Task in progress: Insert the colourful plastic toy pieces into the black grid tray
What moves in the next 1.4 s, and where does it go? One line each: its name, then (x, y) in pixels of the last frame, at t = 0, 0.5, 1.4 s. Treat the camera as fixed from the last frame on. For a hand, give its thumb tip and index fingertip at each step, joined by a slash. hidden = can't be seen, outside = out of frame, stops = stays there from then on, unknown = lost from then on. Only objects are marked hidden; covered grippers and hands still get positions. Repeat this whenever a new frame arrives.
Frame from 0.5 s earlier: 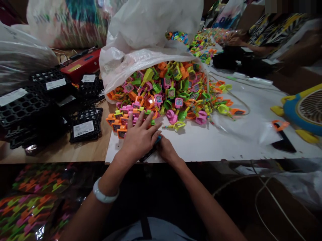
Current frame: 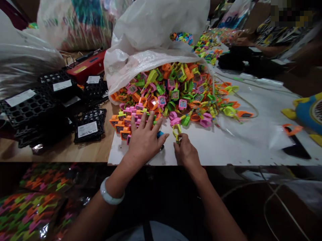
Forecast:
yellow plastic toy watch: (177, 133) (173, 127) (162, 135)
left hand: (167, 134)/(162, 118) (160, 130)/(161, 120) (162, 132)/(162, 119)
right hand: (176, 143)/(177, 136) (161, 137)/(162, 133) (156, 137)/(153, 132)

